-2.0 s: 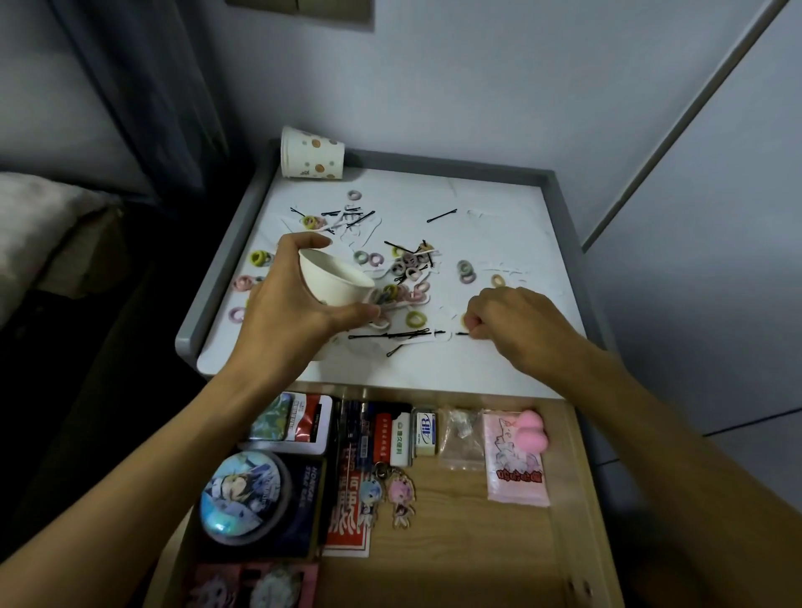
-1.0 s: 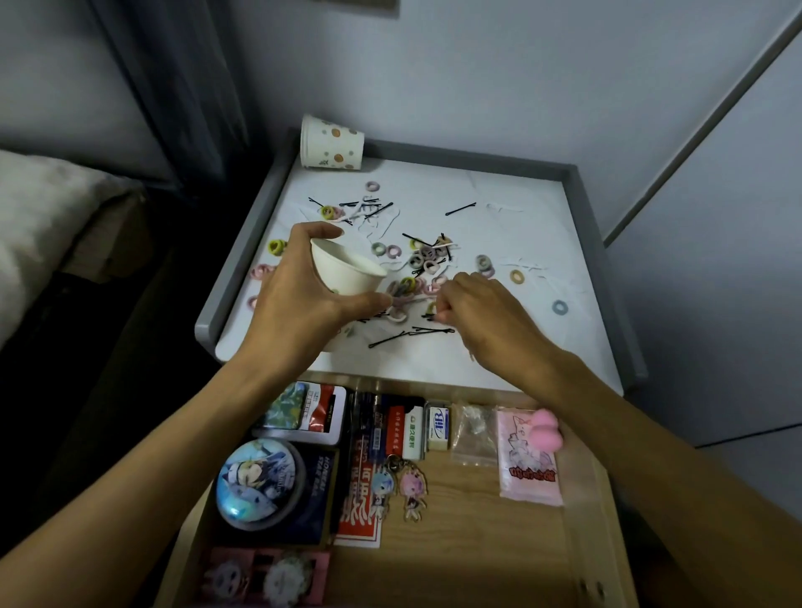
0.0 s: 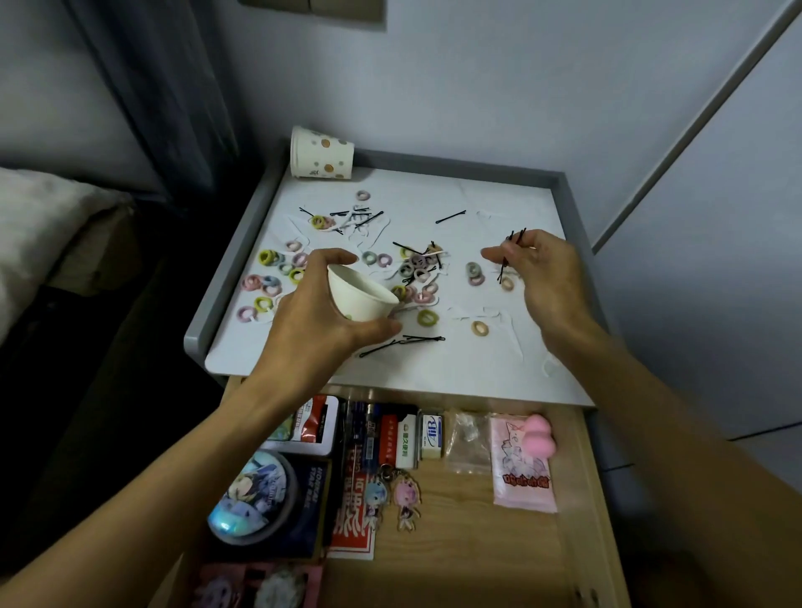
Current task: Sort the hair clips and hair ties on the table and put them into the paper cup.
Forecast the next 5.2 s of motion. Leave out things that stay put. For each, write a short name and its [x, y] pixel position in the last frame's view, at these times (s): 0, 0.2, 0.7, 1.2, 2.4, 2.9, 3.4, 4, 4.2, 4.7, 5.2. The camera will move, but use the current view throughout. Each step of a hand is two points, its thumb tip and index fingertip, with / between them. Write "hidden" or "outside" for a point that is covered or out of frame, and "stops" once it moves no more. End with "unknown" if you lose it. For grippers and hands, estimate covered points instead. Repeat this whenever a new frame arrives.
white paper cup: [361, 296] [379, 308] [389, 310] [326, 254] [315, 248] [317, 247] [320, 249] [327, 250] [327, 250] [329, 253] [336, 273]
small bunch of black bobby pins: [510, 249] [428, 255] [394, 317] hidden hidden hidden hidden hidden hidden hidden hidden
black bobby pin: [450, 217] [450, 217] [450, 217] [439, 220] [410, 203] [426, 239] [436, 202] [452, 196] [451, 208] [445, 209] hidden
white floss pick: hidden hidden hidden hidden hidden [435, 257] [452, 216] [465, 241] [480, 264] [480, 264] hidden
left hand: [403, 322]/[356, 254] [417, 344]/[376, 264] [424, 352]/[390, 259] [369, 292]/[325, 212] [360, 281]/[313, 207] [368, 281]/[321, 208] [371, 281]/[318, 210] [372, 284]/[325, 210] [374, 285]/[326, 210] [374, 288]/[327, 213] [382, 311]/[339, 224]
right hand: [507, 239]/[497, 243] [455, 258]/[442, 249] [436, 280]/[424, 272] [446, 220]/[446, 220] [423, 218]/[417, 210] [431, 248]/[443, 241] [440, 213]/[444, 216] [452, 210]/[452, 197] [448, 223]/[449, 205] [455, 217]/[450, 212] [348, 273]/[326, 265]

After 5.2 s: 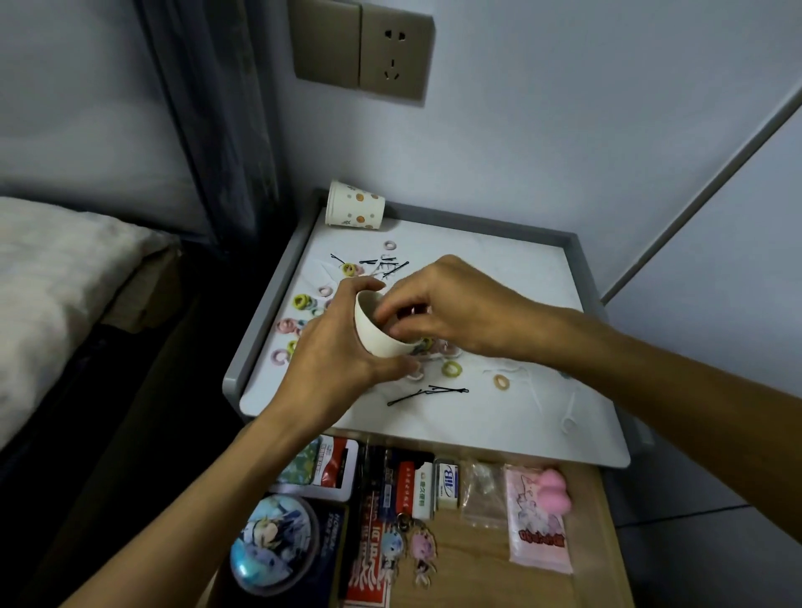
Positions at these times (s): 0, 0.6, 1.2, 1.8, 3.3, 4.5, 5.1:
white paper cup: [380, 331] [347, 302] [325, 295] [349, 321] [309, 286] [348, 315] [345, 303]
a few black bobby pins: [429, 391] [421, 395] [392, 405] hidden hidden hidden hidden
a few black bobby pins: [439, 314] [439, 314] [439, 314] hidden [397, 313] [361, 311] hidden
left hand: [421, 369]/[385, 286] [388, 341]/[348, 264] [368, 329]/[320, 255] [391, 356]/[355, 275] [351, 321]/[302, 246] [389, 349]/[351, 272] [384, 342]/[344, 266]
right hand: [390, 331]/[370, 323] [441, 389]/[444, 388] [407, 404]/[405, 397] [350, 310]/[343, 312] [408, 322]/[409, 328] [350, 299]/[338, 293] [444, 312]/[439, 308]

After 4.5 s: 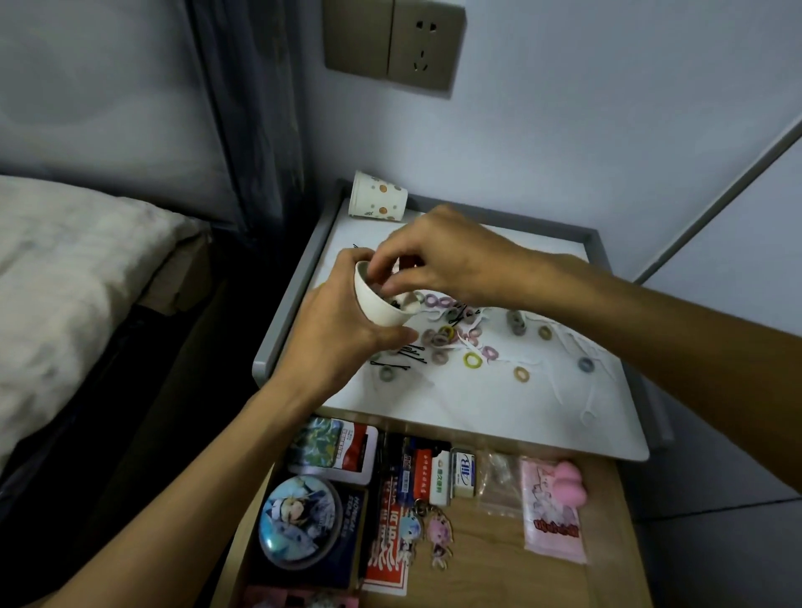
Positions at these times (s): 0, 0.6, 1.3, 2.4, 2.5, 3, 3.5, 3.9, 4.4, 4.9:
white paper cup: [380, 301] [378, 289] [381, 289] [382, 289] [381, 288] [389, 297] [390, 296] [394, 293] [391, 292] [358, 270]
pair of black bobby pins: hidden [454, 305] [472, 278] [464, 308] [465, 310] [420, 256] hidden hidden hidden hidden
black bobby pin: hidden [466, 323] [466, 323] [466, 323] [466, 323] [466, 323] [466, 323] [462, 325] [472, 295] [468, 282]
left hand: [419, 335]/[384, 259] [415, 328]/[378, 253] [421, 326]/[381, 253] [418, 326]/[380, 252] [418, 326]/[380, 252] [426, 335]/[388, 259] [425, 335]/[387, 258] [432, 331]/[390, 256] [429, 330]/[389, 255] [399, 302]/[352, 233]
right hand: [382, 285]/[370, 279] [465, 304]/[460, 299] [485, 284]/[474, 277] [474, 310]/[469, 306] [473, 312]/[471, 308] [437, 255]/[428, 247] [469, 303]/[461, 294] [473, 321]/[472, 321] [485, 303]/[473, 296] [466, 288]/[465, 281]

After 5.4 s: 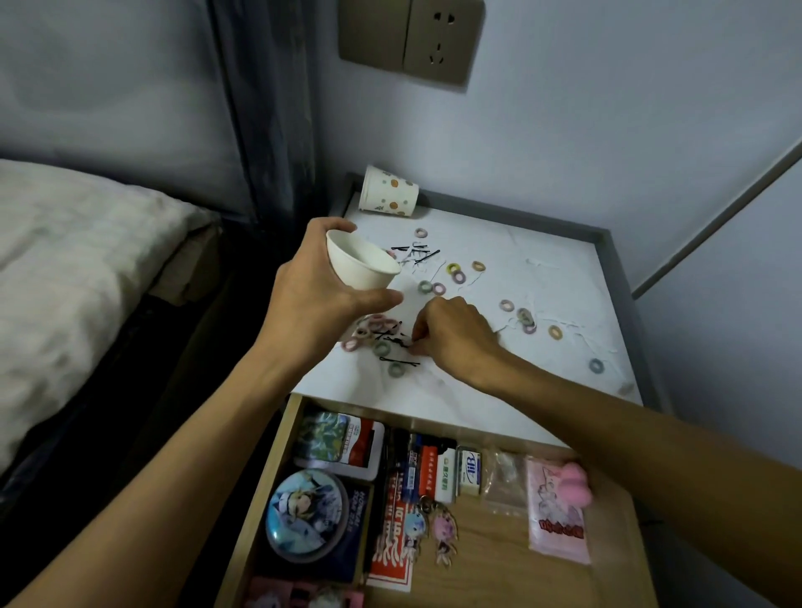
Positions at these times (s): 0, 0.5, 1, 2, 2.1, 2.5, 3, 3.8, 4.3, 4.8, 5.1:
white paper cup: [361, 262] [362, 260] [361, 261] [336, 258] [337, 259] [337, 258] [344, 260] [350, 265] [339, 267] [325, 257] [327, 256]
bunch of black bobby pins: [401, 341] [410, 331] [426, 314] [321, 262] [320, 264] hidden hidden hidden hidden hidden hidden
pair of black bobby pins: [401, 362] [401, 362] [401, 362] [408, 350] [410, 344] [402, 352] [392, 362] [442, 286] hidden hidden hidden
left hand: [404, 294]/[355, 223] [405, 293]/[355, 221] [402, 294]/[352, 222] [379, 297]/[331, 218] [378, 298]/[331, 217] [381, 296]/[331, 219] [387, 296]/[336, 218] [390, 304]/[344, 226] [379, 307]/[334, 233] [365, 293]/[318, 219] [368, 292]/[321, 218]
right hand: [410, 346]/[415, 341] [424, 336]/[427, 327] [450, 321]/[454, 319] [421, 349]/[423, 344] [426, 341]/[428, 343] [407, 354]/[400, 349] [410, 356]/[407, 359] [451, 290]/[443, 283] [382, 232]/[373, 231] [411, 316]/[407, 311] [396, 323]/[400, 314]

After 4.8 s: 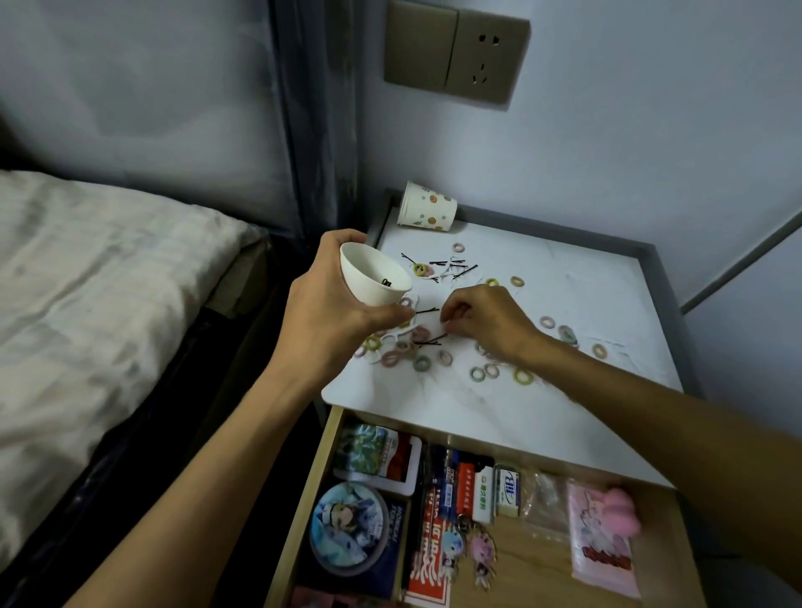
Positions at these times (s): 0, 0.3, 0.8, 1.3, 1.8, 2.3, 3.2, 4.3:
white paper cup: [375, 276] [377, 275] [368, 275] [384, 283] [327, 251] [345, 246] [369, 245] [362, 240]
black bobby pin: [429, 341] [425, 343] [440, 327] hidden hidden hidden hidden hidden
black bobby pin: [426, 311] [426, 311] [426, 311] [426, 311] [415, 311] [460, 295] hidden hidden
small bunch of black bobby pins: [455, 267] [455, 267] [455, 267] [455, 267] [455, 267] [455, 267] [452, 264] [431, 248]
left hand: [413, 312]/[368, 239] [417, 311]/[372, 238] [412, 309]/[362, 237] [421, 318]/[382, 246] [378, 279]/[321, 214] [392, 278]/[338, 213] [413, 278]/[363, 212] [407, 271]/[356, 208]
right hand: [451, 331]/[447, 326] [436, 339]/[439, 330] [465, 319]/[455, 321] [384, 265]/[372, 262] [419, 317]/[419, 315] [469, 289]/[458, 290] [467, 280]/[465, 272] [440, 251]/[440, 245]

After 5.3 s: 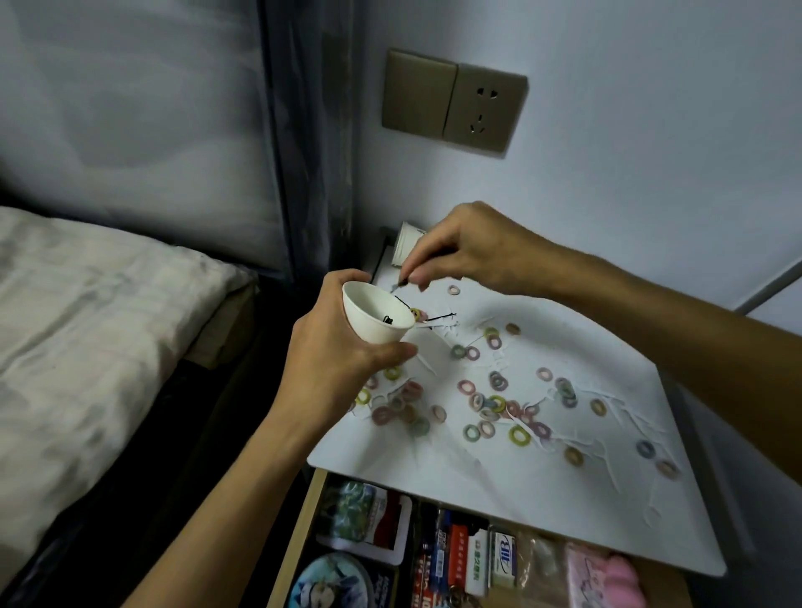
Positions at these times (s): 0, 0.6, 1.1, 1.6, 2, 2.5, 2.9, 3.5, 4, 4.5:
white paper cup: [377, 313] [358, 306] [355, 304] [347, 299] [344, 300] [339, 299] [344, 299] [344, 299] [354, 309] [446, 370]
black bobby pin: [401, 305] [401, 305] [401, 305] [396, 298] [395, 301] [411, 315] [421, 290] [412, 272] [402, 249] hidden
black bobby pin: hidden hidden [425, 328] [425, 328] [425, 328] [425, 328] [425, 328] [416, 293] [405, 254] hidden
left hand: [415, 349]/[372, 281] [400, 344]/[354, 272] [400, 340]/[351, 266] [391, 333]/[340, 262] [389, 333]/[336, 265] [386, 331]/[332, 262] [388, 333]/[337, 264] [389, 333]/[339, 266] [395, 345]/[347, 275] [488, 419]/[449, 324]
right hand: [410, 273]/[398, 273] [440, 314]/[435, 311] [457, 308]/[455, 313] [401, 305]/[405, 303] [401, 299]/[410, 295] [422, 317]/[419, 322] [431, 292]/[427, 294] [434, 309]/[424, 302] [421, 252]/[415, 257] [454, 354]/[448, 351]

